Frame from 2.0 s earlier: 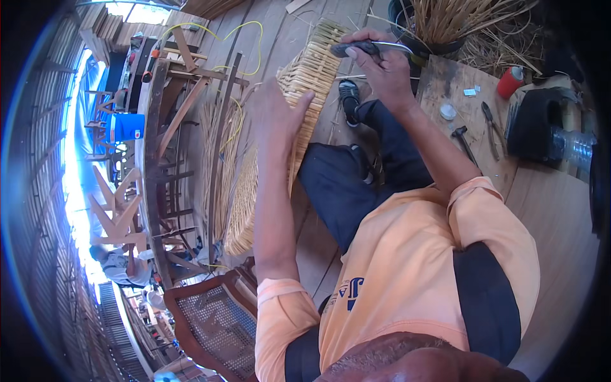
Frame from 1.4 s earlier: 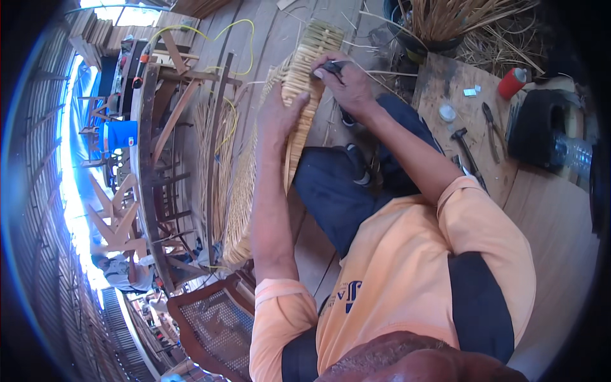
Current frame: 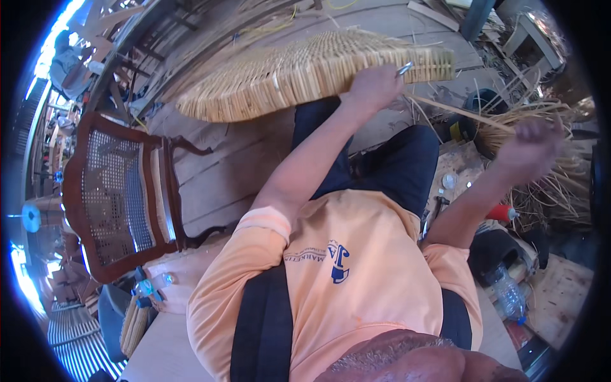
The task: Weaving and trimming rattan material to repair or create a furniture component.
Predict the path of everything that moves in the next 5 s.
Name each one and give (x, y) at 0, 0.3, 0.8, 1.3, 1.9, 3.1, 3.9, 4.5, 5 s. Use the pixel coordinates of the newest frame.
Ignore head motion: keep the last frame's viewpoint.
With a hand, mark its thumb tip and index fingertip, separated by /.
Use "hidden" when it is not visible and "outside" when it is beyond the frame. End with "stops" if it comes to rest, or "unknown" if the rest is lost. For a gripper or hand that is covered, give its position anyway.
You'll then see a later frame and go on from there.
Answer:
woven rattan seat panel: (305, 74) (311, 72) (305, 76) (297, 86) (293, 97) (299, 91) (296, 95) stops
small knife with dark handle: (402, 70) (370, 74) (315, 87) (320, 110) (316, 117) (315, 106) (317, 106) (317, 105) (312, 112)
long thin rattan strip: (463, 113) (389, 99) (393, 119) (372, 133) (363, 139) stops
left hand: (402, 77)/(388, 77) (352, 114)/(347, 111) (315, 92)/(307, 94) (317, 121)/(313, 116) (316, 125)/(321, 122) (312, 111)/(305, 119) (316, 111)/(309, 119) (315, 110)/(307, 117) (309, 119)/(303, 123)
right hand: (546, 125)/(541, 110) (392, 79)/(389, 76) (364, 43)/(368, 46) (365, 61)/(370, 61) (372, 61)/(370, 66) (350, 101)/(359, 100) (352, 99)/(363, 101) (350, 99)/(360, 99) (345, 99)/(356, 99)

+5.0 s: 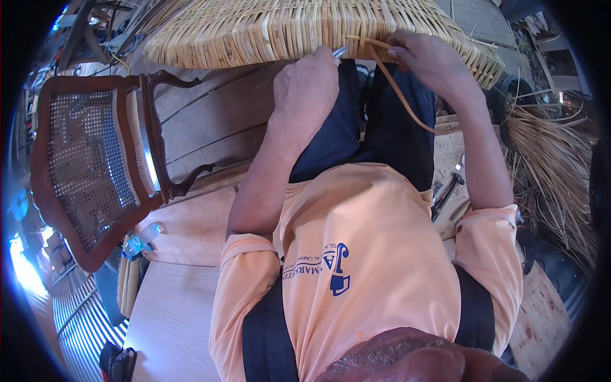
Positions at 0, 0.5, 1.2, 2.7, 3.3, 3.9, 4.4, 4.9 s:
small knife with dark handle: (339, 53) (337, 47) (342, 47) (334, 51) (331, 47) (327, 48) (321, 57) (333, 45)
long thin rattan strip: (411, 113) (412, 110) (412, 112) (408, 112) (412, 108) (408, 105) (409, 106) (416, 101)
left hand: (335, 62)/(324, 65) (337, 58)/(327, 62) (343, 57)/(335, 63) (331, 61)/(321, 64) (329, 56)/(319, 61) (326, 57)/(316, 62) (319, 66)/(311, 68) (331, 55)/(323, 58)

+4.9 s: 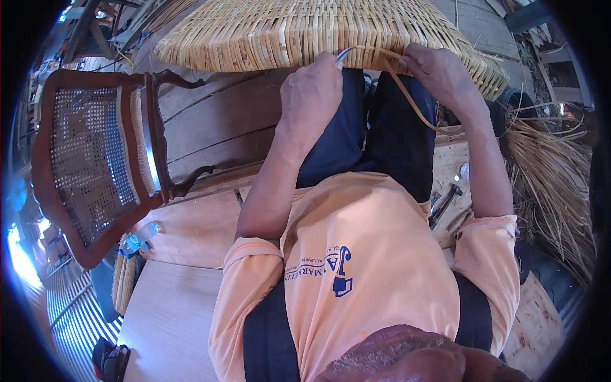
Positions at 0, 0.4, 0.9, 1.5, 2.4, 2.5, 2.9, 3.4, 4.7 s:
woven rattan seat panel: (329, 32) (325, 30) (329, 29) (324, 36) (334, 47) (330, 46) (352, 58) (481, 77) (340, 49)
left hand: (339, 66)/(331, 68) (344, 64)/(335, 73) (337, 60)/(329, 66) (337, 59)/(333, 63) (334, 61)/(328, 69) (337, 61)/(332, 68) (357, 60)/(342, 58) (356, 50)/(334, 66) (328, 58)/(318, 64)
right hand: (402, 58)/(414, 60) (400, 59)/(411, 62) (398, 58)/(410, 60) (402, 58)/(408, 56) (399, 58)/(404, 57) (401, 58)/(407, 57) (399, 59)/(409, 63) (398, 48)/(406, 52) (400, 50)/(407, 47)

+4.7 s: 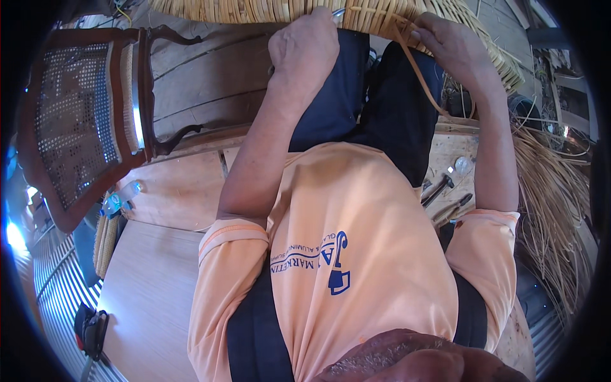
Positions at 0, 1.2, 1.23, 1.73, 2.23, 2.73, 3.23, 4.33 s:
woven rattan seat panel: (348, 13) (370, 23) (370, 25) (379, 26) (386, 32) (485, 65) (366, 1) (383, 6)
small knife with dark handle: (337, 13) (344, 21) (341, 23) hidden hidden hidden (387, 35) (398, 34)
long thin rattan strip: (426, 88) (425, 84) (426, 86) (425, 84) (421, 80) (427, 95) (490, 85) (494, 105)
left hand: (333, 20)/(322, 25) (361, 19)/(361, 40) (353, 19)/(350, 39) (343, 14)/(320, 22) (341, 16)/(320, 22) (341, 18)/(322, 21) (388, 36)/(362, 38) (383, 32)/(370, 23)
right hand: (415, 25)/(423, 24) (417, 28)/(425, 31) (418, 28)/(425, 31) (418, 25)/(409, 13) (417, 27)/(412, 19) (398, 14)/(412, 20) (466, 25)/(464, 11) (453, 54)/(460, 44)

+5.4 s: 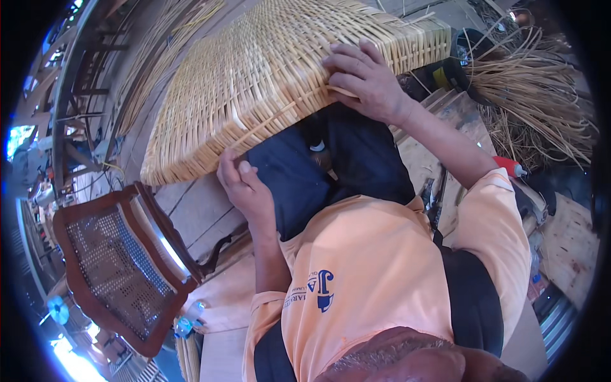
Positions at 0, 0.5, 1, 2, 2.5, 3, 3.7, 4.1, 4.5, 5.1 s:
woven rattan seat panel: (277, 81) (260, 85) (269, 92) (253, 104) (284, 85) (273, 73) (256, 101) (256, 101) (256, 101) (274, 107)
small knife with dark handle: hidden (283, 136) (273, 164) (257, 216) hidden hidden (362, 99) (311, 141) (310, 127) (283, 110)
long thin rattan strip: (282, 110) (285, 113) (285, 117) (264, 144) (207, 123) (295, 89) (407, 94) (335, 118) (328, 130) (359, 126)
left hand: (239, 163)/(231, 148) (278, 143)/(265, 140) (272, 163)/(265, 158) (254, 214)/(245, 215) (182, 163)/(178, 146) (243, 100)/(250, 114) (364, 113)/(351, 112) (325, 160)/(325, 156) (315, 123)/(302, 123) (286, 123)/(282, 126)
right hand: (340, 94)/(336, 83) (339, 91)/(341, 83) (349, 90)/(345, 80) (303, 106)/(298, 76) (244, 134)/(242, 119) (357, 52)/(344, 52) (464, 63)/(433, 51) (350, 104)/(338, 95) (339, 140)/(328, 129) (311, 50)/(324, 55)

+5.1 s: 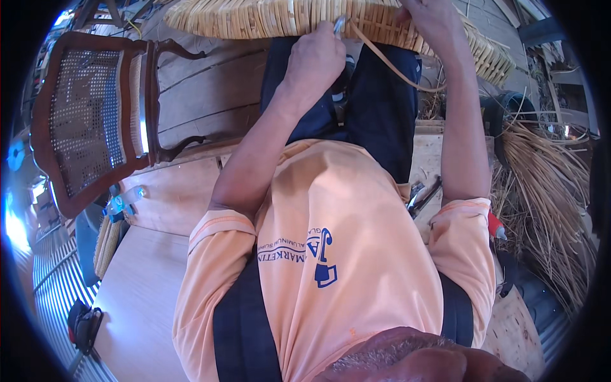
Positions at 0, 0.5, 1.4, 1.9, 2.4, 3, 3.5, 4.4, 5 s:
woven rattan seat panel: (334, 17) (420, 46) (477, 53) (473, 50) (474, 53) (472, 56) (476, 52) (469, 51) (479, 49)
small knife with dark handle: (339, 27) hidden hidden (315, 34) hidden hidden hidden hidden hidden
long thin rattan strip: (401, 76) (405, 94) (398, 83) (394, 83) (394, 82) (392, 84) (398, 80) (389, 79) (401, 80)
left hand: (334, 38)/(328, 40) (338, 34)/(335, 41) (326, 24)/(311, 26) (328, 27)/(312, 32) (330, 29)/(317, 33) (319, 36)/(308, 39) (318, 32)/(311, 37) (322, 28)/(310, 35) (332, 30)/(319, 43)
right hand: outside/(408, 5) (408, 3)/(406, 14) (379, 22)/(390, 25) (377, 23)/(386, 25) (376, 21)/(390, 26) (367, 21)/(372, 21) (372, 27)/(384, 25) (372, 19)/(377, 28) (378, 22)/(388, 23)

